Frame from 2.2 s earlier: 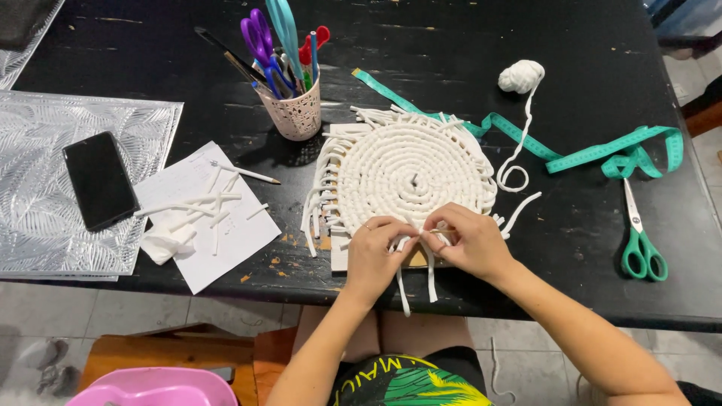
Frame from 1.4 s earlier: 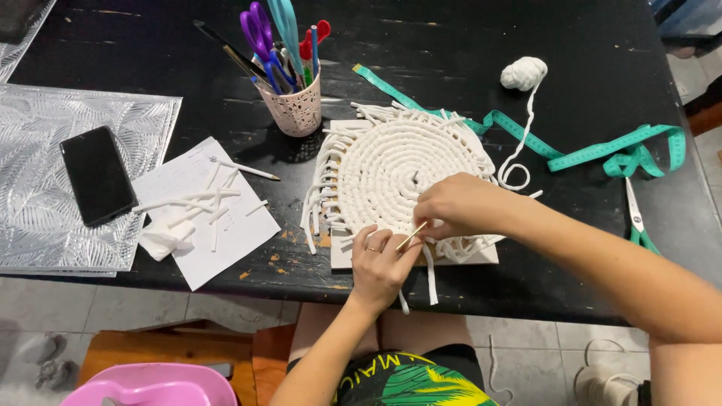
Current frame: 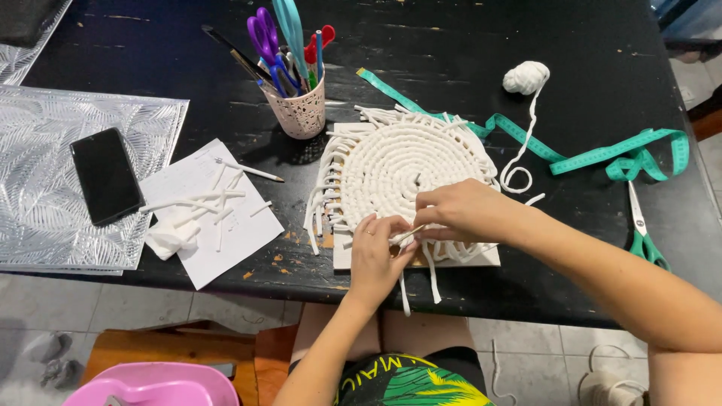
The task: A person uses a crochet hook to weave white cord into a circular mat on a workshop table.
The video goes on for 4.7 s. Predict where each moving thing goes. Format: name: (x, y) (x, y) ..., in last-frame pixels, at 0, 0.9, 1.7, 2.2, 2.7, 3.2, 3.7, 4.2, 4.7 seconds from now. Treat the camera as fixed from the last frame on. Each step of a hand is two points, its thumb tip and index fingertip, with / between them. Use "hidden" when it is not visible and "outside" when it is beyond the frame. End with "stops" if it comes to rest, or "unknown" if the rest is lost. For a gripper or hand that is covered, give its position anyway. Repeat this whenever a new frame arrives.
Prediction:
gold crochet hook: (417, 229) (418, 205) (422, 223) (423, 223) (426, 202) (425, 186) (428, 177) (429, 179) (440, 179)
short white cord strand: (429, 257) (430, 255) (430, 256) (430, 252) (427, 241) (412, 220) (409, 213) (409, 216) (385, 243)
right hand: (424, 234)/(416, 226) (421, 223)/(424, 218) (426, 232)/(409, 230) (422, 240)/(411, 233) (418, 222)/(412, 216) (410, 208)/(409, 201) (407, 197)/(401, 192) (408, 200)/(403, 194) (413, 202)/(398, 188)

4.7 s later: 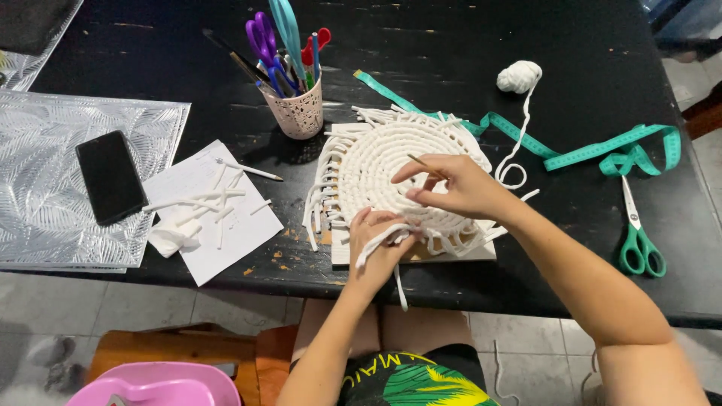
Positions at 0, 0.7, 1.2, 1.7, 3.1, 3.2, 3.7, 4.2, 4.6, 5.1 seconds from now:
gold crochet hook: (432, 170) (425, 251) (428, 262) (442, 259) (468, 264) (467, 265) (461, 265) (453, 258) (454, 257) (460, 252)
right hand: (407, 194)/(392, 180) (423, 235)/(421, 230) (425, 240)/(418, 241) (436, 262)/(443, 259) (474, 270)/(489, 277) (471, 271)/(486, 278) (461, 270)/(473, 277) (456, 263)/(449, 255) (458, 262)/(451, 254) (462, 257)/(454, 249)

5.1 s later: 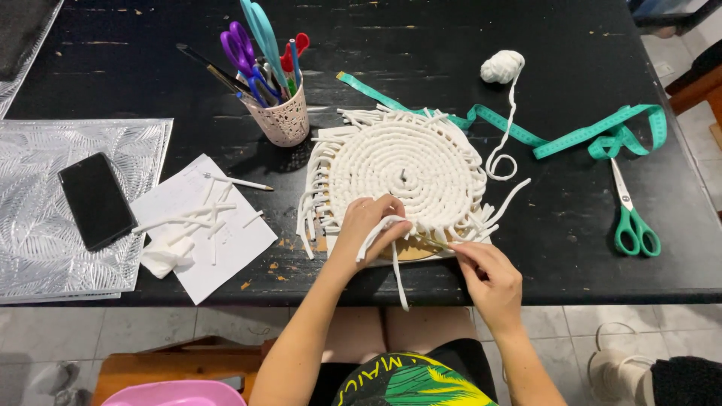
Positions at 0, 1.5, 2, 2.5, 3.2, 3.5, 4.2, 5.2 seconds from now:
gold crochet hook: (456, 249) (455, 230) (478, 223) (567, 234) (568, 240) stops
short white cord strand: (377, 230) (396, 255) (396, 253) (402, 267) (410, 284) (411, 286) (422, 276) (425, 250)
left hand: (412, 227)/(402, 218) (406, 232)/(402, 231) (405, 232)/(406, 231) (410, 223)/(413, 229) (373, 291)/(381, 269) (398, 304)/(394, 281) (398, 292)/(405, 285) (407, 255)/(390, 238)
right hand: (459, 253)/(450, 246) (478, 227)/(464, 226) (488, 227)/(477, 225) (581, 248)/(576, 240) (423, 266)/(430, 261) (410, 283)/(418, 282) (421, 271)/(414, 278) (424, 255)/(427, 236)

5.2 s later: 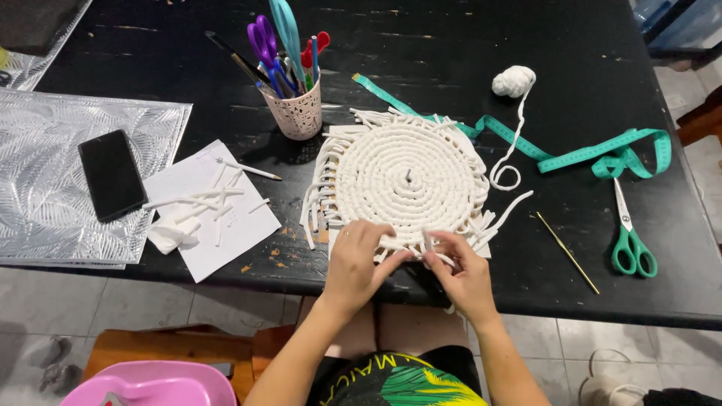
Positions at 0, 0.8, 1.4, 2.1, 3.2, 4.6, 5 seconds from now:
short white cord strand: (426, 248) (413, 257) (416, 260) (420, 253) (421, 256) (433, 252) (428, 244)
left hand: (409, 252)/(393, 233) (401, 255)/(396, 257) (412, 266)/(404, 259) (400, 251)/(404, 254) (401, 282)/(407, 278) (422, 255)/(417, 252) (423, 254)/(413, 256)
right hand: (425, 255)/(429, 236) (417, 260)/(414, 257) (415, 262)/(423, 258) (420, 260)/(421, 248) (422, 247)/(424, 250) (424, 265)/(426, 247) (426, 249)/(432, 248)

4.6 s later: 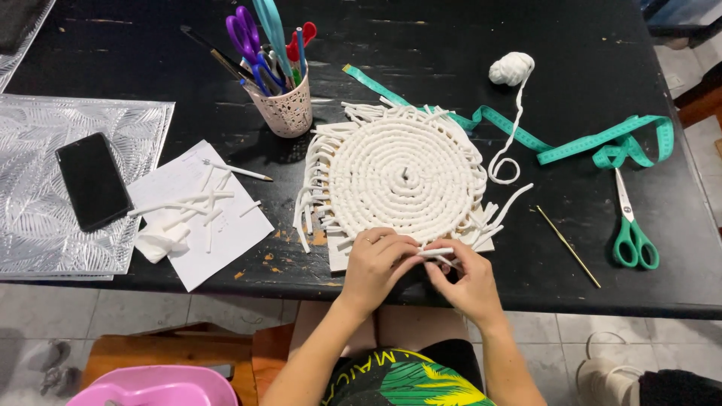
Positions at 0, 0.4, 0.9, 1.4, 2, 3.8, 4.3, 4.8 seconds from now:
short white cord strand: (433, 253) (428, 244) (429, 251) (423, 254) (416, 257) (431, 257) stops
right hand: (424, 265)/(426, 247) (426, 248)/(431, 247) (421, 249)/(428, 247) (418, 255)/(423, 250) (409, 262)/(413, 253) (419, 262)/(435, 259) stops

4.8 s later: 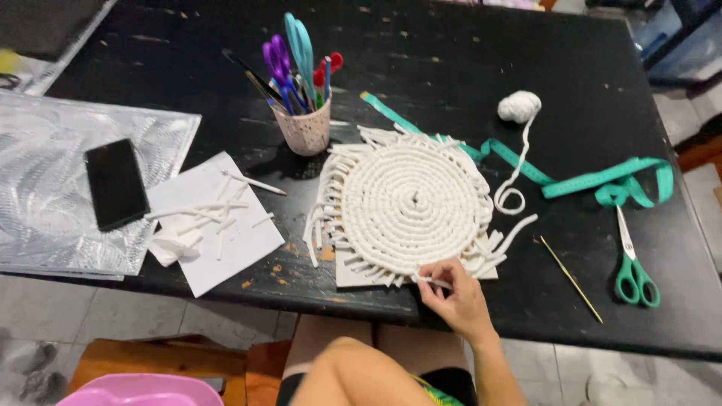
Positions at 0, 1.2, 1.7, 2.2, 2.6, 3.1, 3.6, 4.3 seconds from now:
short white cord strand: (432, 281) (428, 278) (428, 275) (423, 272) (419, 271) (420, 272) (416, 275) (439, 300)
left hand: (547, 383)/(537, 399) (409, 277)/(408, 281) (411, 283)/(408, 276) (412, 269)/(407, 278) (410, 271)/(404, 284) (413, 282)/(402, 287) (414, 287)/(406, 298) (424, 308)/(410, 302)
right hand: (420, 285)/(437, 283) (419, 284)/(433, 276) (421, 280)/(433, 277) (429, 275)/(428, 270) (428, 272)/(425, 264) (427, 266)/(429, 260) (426, 261)/(411, 264) (466, 267)/(469, 252)

